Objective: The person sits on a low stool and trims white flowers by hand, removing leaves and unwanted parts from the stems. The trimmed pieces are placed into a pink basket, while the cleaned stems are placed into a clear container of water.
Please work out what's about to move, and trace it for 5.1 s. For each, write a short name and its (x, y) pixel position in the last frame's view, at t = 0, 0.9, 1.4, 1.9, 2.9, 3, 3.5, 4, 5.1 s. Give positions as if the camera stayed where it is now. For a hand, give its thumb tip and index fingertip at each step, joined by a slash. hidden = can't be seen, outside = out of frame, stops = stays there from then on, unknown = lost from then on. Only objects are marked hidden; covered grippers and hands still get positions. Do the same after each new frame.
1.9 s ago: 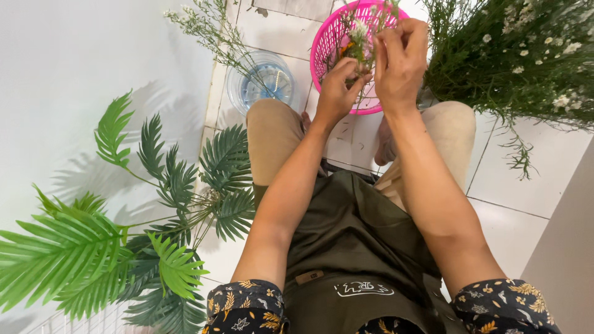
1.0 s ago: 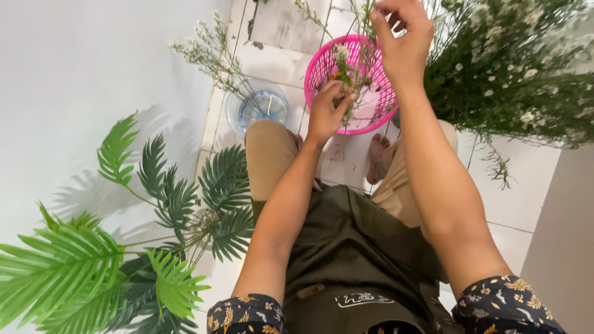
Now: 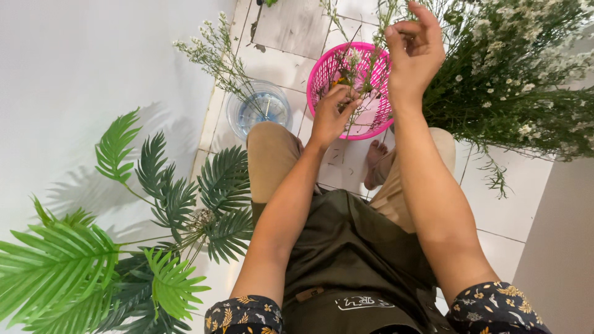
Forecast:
white flower stem: (367, 65) (353, 80) (347, 77) (324, 71) (309, 65) (309, 63) (300, 73) (282, 73) (277, 71)
left hand: (361, 99)/(358, 100) (352, 96)/(353, 93) (345, 91)/(346, 89) (341, 88)/(343, 79) (313, 37)/(308, 26) (317, 33)/(309, 23) (306, 41)/(302, 37) (288, 45)/(284, 41) (289, 43)/(279, 41)
right hand: (387, 27)/(410, 6) (377, 70)/(375, 68) (356, 84)/(363, 74) (370, 107)/(368, 104) (370, 100)/(366, 98) (369, 96)/(365, 94) (355, 86)/(352, 85) (336, 86)/(332, 81) (311, 63)/(312, 66)

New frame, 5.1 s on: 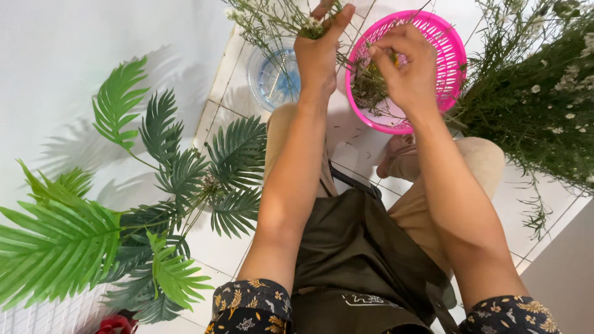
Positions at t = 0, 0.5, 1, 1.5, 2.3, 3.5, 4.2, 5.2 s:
white flower stem: (325, 45) (323, 46) (379, 31) (405, 32) (371, 45) (403, 41) (396, 41) (387, 34)
left hand: (350, 10)/outside (331, 7)/(318, 13) (403, 13)/(413, 14) (432, 14)/(426, 25) (377, 5)/(373, 5) (408, 10)/(413, 9) (399, 11)/outside (402, 22)/(388, 22)
right hand: (372, 45)/(371, 49) (425, 57)/(426, 48) (408, 44)/(409, 36) (424, 47)/(424, 46) (404, 73)/(405, 72) (413, 62)/(418, 61) (430, 55)/(421, 56) (405, 37)/(405, 51)

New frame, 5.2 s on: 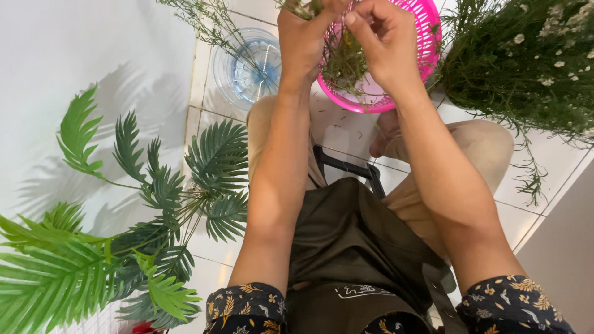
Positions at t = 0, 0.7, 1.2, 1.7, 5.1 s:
white flower stem: (329, 17) (306, 26) (312, 21) (312, 26) (336, 25)
left hand: (343, 1)/(328, 3) outside outside outside outside/(324, 3)
right hand: (349, 17)/(352, 32) (385, 36)/(388, 20) (354, 19)/(354, 20) (330, 33)/(331, 33) (363, 26)/(366, 16)

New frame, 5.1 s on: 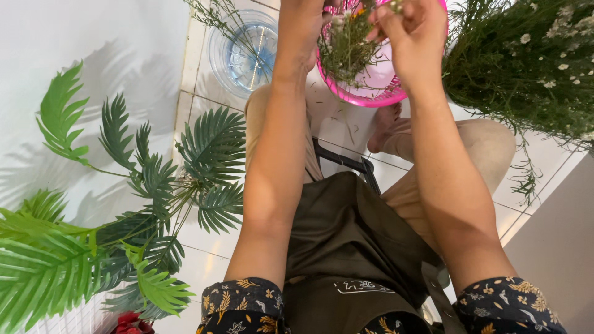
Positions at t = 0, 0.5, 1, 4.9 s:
white flower stem: (348, 13) (346, 15) (351, 12) (371, 37)
left hand: outside outside/(336, 2) (346, 2)/(336, 15) outside

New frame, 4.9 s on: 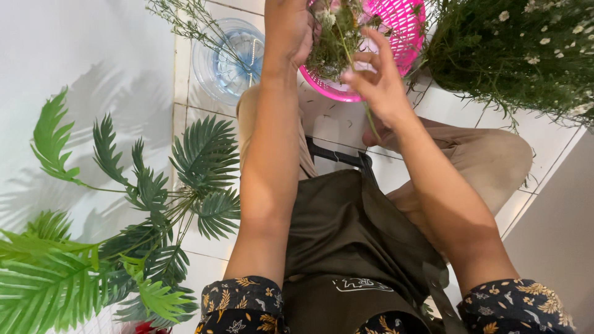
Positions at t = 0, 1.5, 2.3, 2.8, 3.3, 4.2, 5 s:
white flower stem: (339, 32) (344, 7) (378, 59) (259, 71) (216, 83) (230, 84) (228, 85)
pruning shears with cream handles: hidden hidden outside outside (412, 29) (380, 52) (379, 48)
left hand: outside outside (373, 44)/(363, 39) (299, 55)/(291, 54) (249, 67)/(249, 60) (256, 77)/(257, 70) (262, 77)/(261, 71)
right hand: (350, 71)/(365, 32) (395, 44)/(396, 40) outside outside (420, 10)/(384, 29) (386, 30)/(365, 51) (381, 32)/(365, 53)

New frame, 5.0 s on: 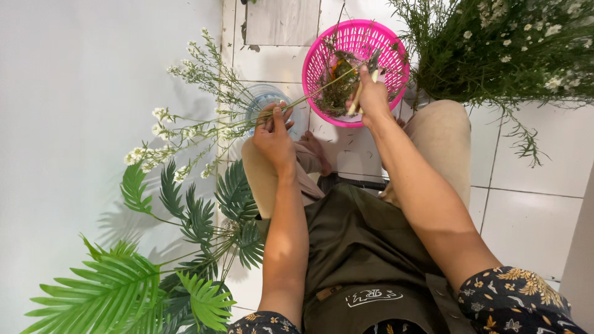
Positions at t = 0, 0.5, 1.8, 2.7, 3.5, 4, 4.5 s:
white flower stem: (252, 119) (190, 103) (227, 112) (221, 98) stops
pruning shears with cream handles: (368, 78) (391, 72) (371, 64) (374, 62) (496, 63) hidden hidden
left hand: (277, 109)/(276, 106) (237, 91)/(236, 90) (253, 125)/(255, 131) (281, 80)/(284, 83) (464, 40)/(462, 43) (426, 58)/(424, 52) (424, 49)/(423, 48)
right hand: (366, 66)/(358, 85) (383, 66)/(377, 81) (367, 55)/(360, 76) (366, 60)/(358, 69) (480, 60)/(469, 59) unknown

